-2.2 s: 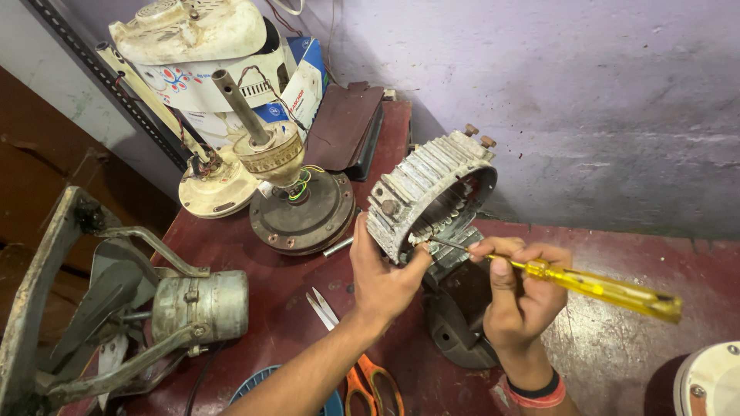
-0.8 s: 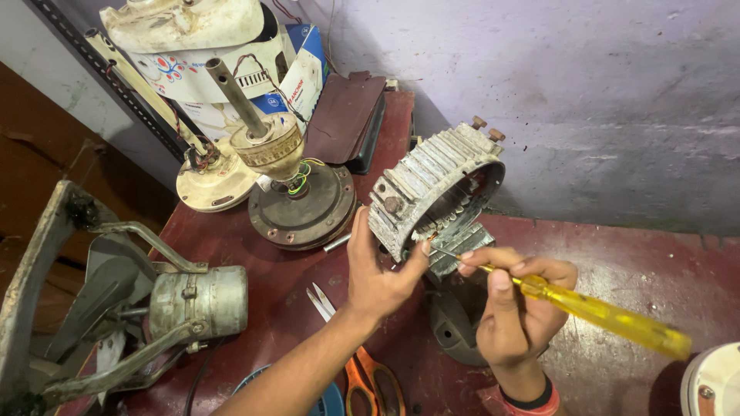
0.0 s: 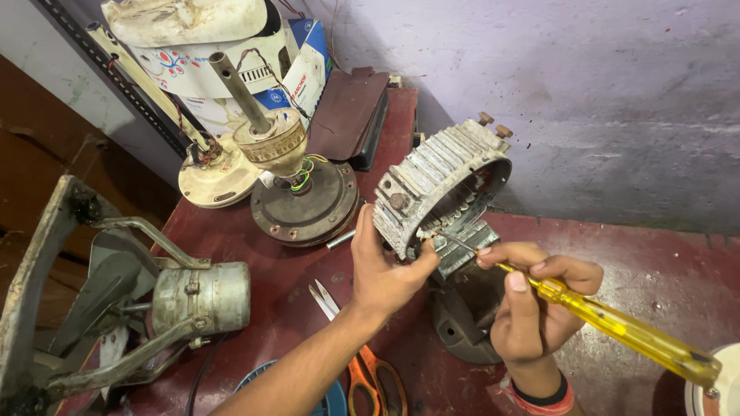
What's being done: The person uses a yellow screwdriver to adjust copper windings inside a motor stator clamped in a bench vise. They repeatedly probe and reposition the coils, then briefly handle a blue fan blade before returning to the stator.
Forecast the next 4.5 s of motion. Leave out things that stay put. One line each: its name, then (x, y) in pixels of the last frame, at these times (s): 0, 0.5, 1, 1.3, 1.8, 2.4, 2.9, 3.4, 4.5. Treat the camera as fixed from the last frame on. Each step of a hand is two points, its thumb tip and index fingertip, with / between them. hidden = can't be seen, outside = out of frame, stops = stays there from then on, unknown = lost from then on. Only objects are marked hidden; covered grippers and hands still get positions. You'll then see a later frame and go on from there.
yellow-handled screwdriver: (572, 302) (572, 301) (566, 296) (561, 304) (576, 302) (540, 315) (536, 306) (523, 297) (537, 308)
right hand: (517, 273)/(544, 265) (517, 274)/(540, 270) (514, 271)/(535, 265) (508, 272)/(527, 268) (525, 269)/(545, 267) (506, 271)/(517, 272) (502, 266)/(511, 272) (477, 254)/(472, 244) (492, 257)/(492, 261)

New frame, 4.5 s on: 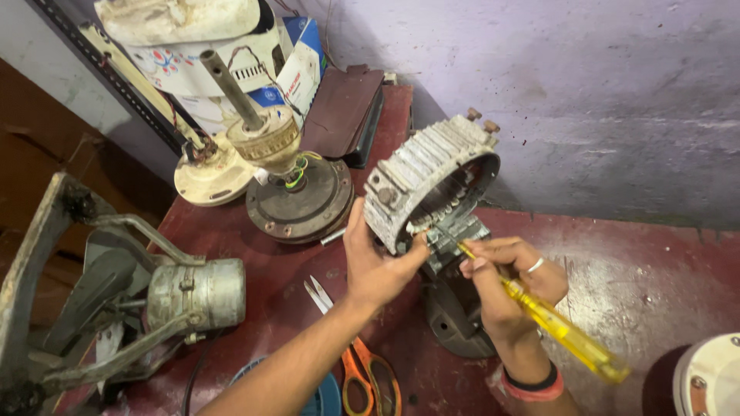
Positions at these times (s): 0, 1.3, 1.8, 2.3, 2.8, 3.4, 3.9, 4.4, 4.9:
yellow-handled screwdriver: (527, 302) (546, 305) (534, 320) (523, 320) (519, 320) (511, 328) (511, 323) (527, 322) (504, 314)
left hand: (422, 235)/(406, 207) (421, 236)/(406, 187) stops
right hand: (483, 252)/(482, 255) (494, 255)/(487, 258) (491, 265)/(484, 268) (480, 264)/(480, 275) (478, 265)/(478, 271) (474, 275)/(475, 280) (479, 270)/(476, 272) (485, 264)/(484, 270) (472, 259)/(473, 259)

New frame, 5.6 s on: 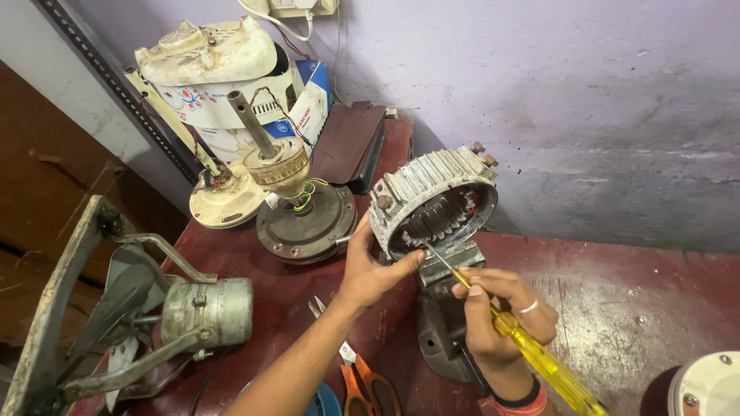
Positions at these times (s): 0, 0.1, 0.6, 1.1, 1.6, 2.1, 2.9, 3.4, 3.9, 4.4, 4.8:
yellow-handled screwdriver: (513, 330) (512, 329) (513, 317) (513, 322) (496, 304) (447, 339) outside outside stops
ribbed silver motor stator: (434, 202) (434, 202) (435, 204) (434, 207) (443, 214) (439, 215) (440, 231) (475, 237) (459, 244) (451, 248) (451, 248)
dark metal bench vise: (447, 312) (447, 312) (447, 312) (447, 312) (452, 308) (409, 289) (394, 295) (433, 314) (424, 323) (419, 330) (419, 330)
blue spool of copper wire: (325, 402) (325, 402) (325, 402) (325, 402) (325, 402) (325, 402) (325, 402) (325, 402) (325, 402) outside outside
left hand: (424, 254)/(406, 206) (424, 258)/(407, 206) (426, 262)/(409, 206) (354, 237)/(369, 193) (371, 217)/(392, 217) (369, 230)/(380, 224) (360, 280)/(353, 287) (404, 320)/(404, 326) (384, 341)/(378, 313) outside/(288, 380) outside
right hand: (478, 280)/(475, 279) (476, 282)/(472, 281) (475, 277)/(470, 278) (511, 294)/(520, 276) (514, 239)/(515, 230) (442, 301)/(461, 279) outside/(544, 412) (466, 376)/(460, 355) (448, 388)/(442, 366) (458, 372)/(456, 377) (489, 367)/(485, 372)

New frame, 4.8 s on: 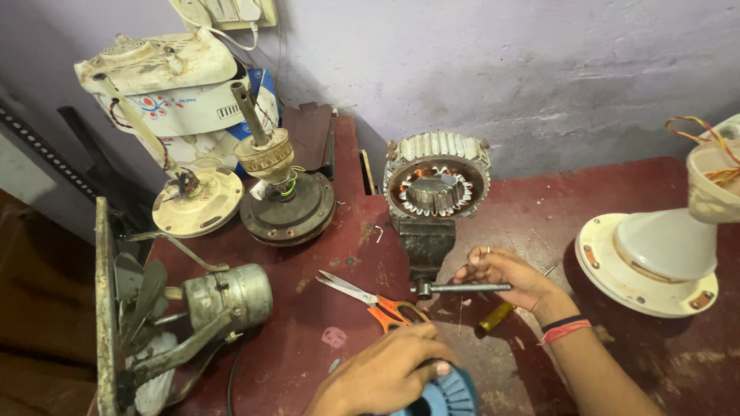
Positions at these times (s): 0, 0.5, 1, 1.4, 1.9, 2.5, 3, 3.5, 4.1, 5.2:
ribbed silver motor stator: (437, 179) (437, 179) (437, 179) (437, 179) (433, 176) (430, 171) (439, 164) stops
blue spool of copper wire: (439, 396) (442, 349) (356, 345) (349, 356) (380, 339) stops
left hand: (445, 370)/(455, 364) (395, 307)/(411, 309) (306, 311)/(322, 310) (314, 324)/(328, 324) (384, 274)/(352, 235) (420, 235)/(397, 193) (382, 155)/(403, 148) (370, 147)/(416, 155) (381, 147)/(411, 155) (388, 151)/(417, 153)
right hand: (475, 259)/(474, 263) (500, 254)/(498, 257) (492, 253)/(489, 246) (483, 250)/(488, 228) (426, 237)/(450, 200) (434, 228)/(448, 189) (445, 216)/(477, 173) (451, 205)/(458, 201) (455, 198)/(463, 196) (445, 197)/(462, 197)

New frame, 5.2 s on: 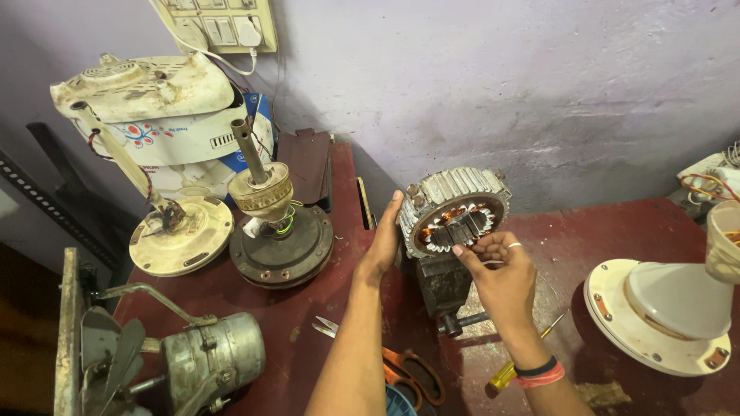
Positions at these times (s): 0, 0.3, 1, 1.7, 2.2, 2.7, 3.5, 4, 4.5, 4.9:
left hand: (396, 192)/(424, 193) (398, 194)/(419, 193) (394, 196)/(420, 190) (400, 194)/(425, 192) (401, 195)/(425, 191) (401, 194)/(427, 193) (384, 198)/(421, 209) (363, 190)/(401, 193) (321, 233)/(330, 228) outside/(343, 378)
right hand: (459, 246)/(476, 246) (460, 248)/(479, 247) (475, 251)/(478, 252) (474, 248)/(479, 248) (467, 248)/(502, 227) (458, 253)/(489, 225) (464, 255)/(462, 214) (463, 254)/(460, 218) (513, 269)/(489, 211) outside/(493, 365)

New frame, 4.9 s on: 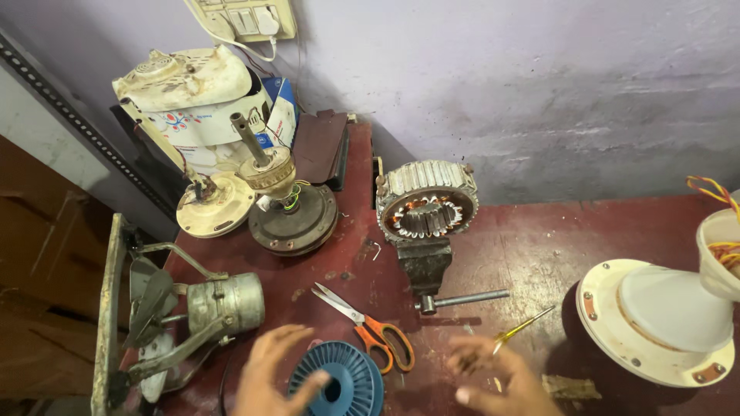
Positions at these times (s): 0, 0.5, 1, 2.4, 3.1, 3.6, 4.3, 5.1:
blue spool of copper wire: (336, 382) (360, 386) (378, 374) (341, 348) (197, 324) (296, 317) (291, 360) (200, 322)
left hand: (326, 377)/(309, 331) (357, 412)/(374, 342) (320, 366)/(374, 294) (300, 353)/(309, 278) (133, 336)/(175, 272) (228, 314)/(289, 240) (246, 358)/(288, 274) (151, 328)/(179, 263)
right hand: (461, 392)/(454, 343) (426, 410)/(423, 363) (475, 401)/(437, 332) (527, 340)/(525, 335) (609, 312)/(617, 309) (383, 380)/(415, 285) (562, 305)/(555, 302) (702, 331)/(706, 330)

